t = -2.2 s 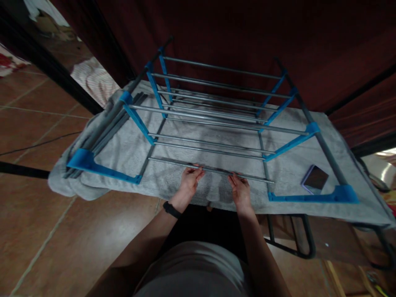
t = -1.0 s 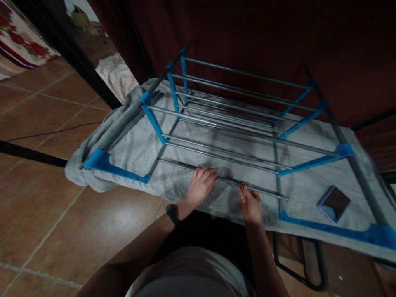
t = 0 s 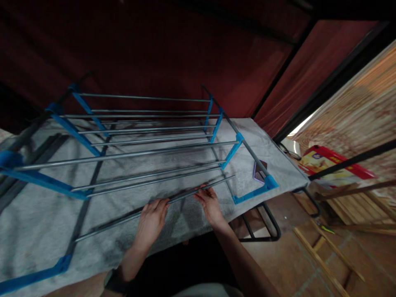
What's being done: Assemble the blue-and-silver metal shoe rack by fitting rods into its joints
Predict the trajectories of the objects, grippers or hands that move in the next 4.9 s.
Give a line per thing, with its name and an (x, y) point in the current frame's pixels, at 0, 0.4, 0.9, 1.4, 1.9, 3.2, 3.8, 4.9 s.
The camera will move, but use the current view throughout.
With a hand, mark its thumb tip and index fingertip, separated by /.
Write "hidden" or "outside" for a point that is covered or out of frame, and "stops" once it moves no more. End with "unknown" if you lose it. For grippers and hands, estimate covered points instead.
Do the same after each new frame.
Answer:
silver metal rod: (182, 196) (183, 195) (181, 194) (183, 193) (181, 192) (175, 197) (169, 199) (171, 198)
left hand: (167, 205)/(170, 202) (166, 209)/(168, 205) (163, 208)/(164, 204) (164, 206)/(165, 204) (162, 205)/(165, 200) (137, 202)/(133, 212) (120, 207)/(120, 209) (115, 208)/(109, 216)
right hand: (200, 190)/(203, 189) (205, 184)/(206, 184) (216, 175)/(219, 176) (222, 170)/(223, 170) (221, 169)/(222, 170) (210, 189)/(214, 191) (209, 189)/(213, 193) (207, 190)/(212, 194)

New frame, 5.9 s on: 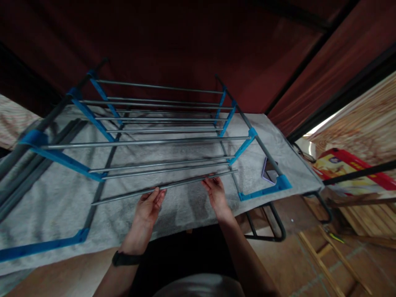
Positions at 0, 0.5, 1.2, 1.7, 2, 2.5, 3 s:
silver metal rod: (179, 184) (180, 183) (184, 182) (183, 176) (185, 172) (184, 176) (181, 179)
left hand: (160, 190)/(151, 195) (164, 190)/(159, 187) (162, 192)/(159, 189) (157, 189)/(157, 185) (157, 188)/(155, 183) (151, 187)/(148, 184) (134, 194)/(131, 190)
right hand: (206, 180)/(211, 179) (201, 181)/(205, 178) (207, 175)/(208, 175) (208, 166)/(209, 166) (208, 163)/(209, 163) (224, 164)/(225, 170) (227, 166)/(227, 172)

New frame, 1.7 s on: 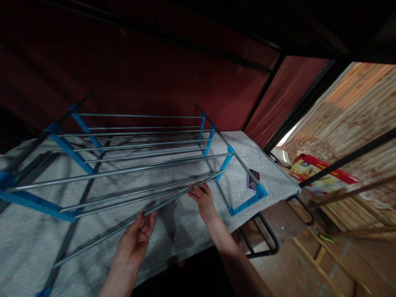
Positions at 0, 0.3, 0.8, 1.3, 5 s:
left hand: (144, 218)/(144, 213) (144, 217)/(141, 212) (137, 217)/(133, 214) (116, 230)/(112, 224) unknown
right hand: (195, 185)/(197, 185) (195, 182)/(197, 182) (211, 181)/(212, 187) (214, 182)/(215, 188) (217, 180)/(218, 186)

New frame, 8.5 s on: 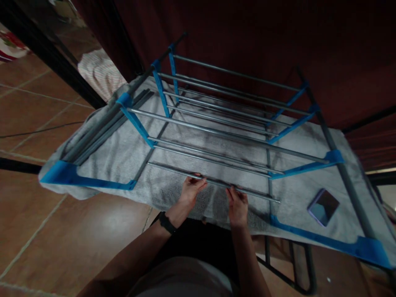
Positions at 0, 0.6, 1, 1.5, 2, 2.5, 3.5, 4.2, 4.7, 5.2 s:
left hand: (209, 180)/(200, 177) (214, 182)/(205, 180) (213, 182)/(205, 180) (213, 183)/(205, 181) (210, 180)/(205, 181) (207, 178)/(202, 180) (207, 182)/(200, 178) (202, 179)/(199, 178) (198, 176)/(196, 179) (174, 172)/(172, 172)

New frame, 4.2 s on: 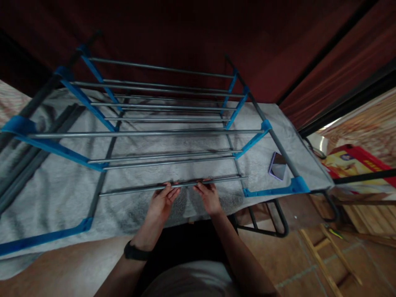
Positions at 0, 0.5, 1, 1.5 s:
left hand: (173, 185)/(169, 185) (168, 183)/(166, 188) (138, 190)/(135, 191) (135, 187)/(125, 198)
right hand: (199, 183)/(204, 182) (208, 178)/(205, 181) (207, 182)/(207, 183) (209, 182)/(208, 183)

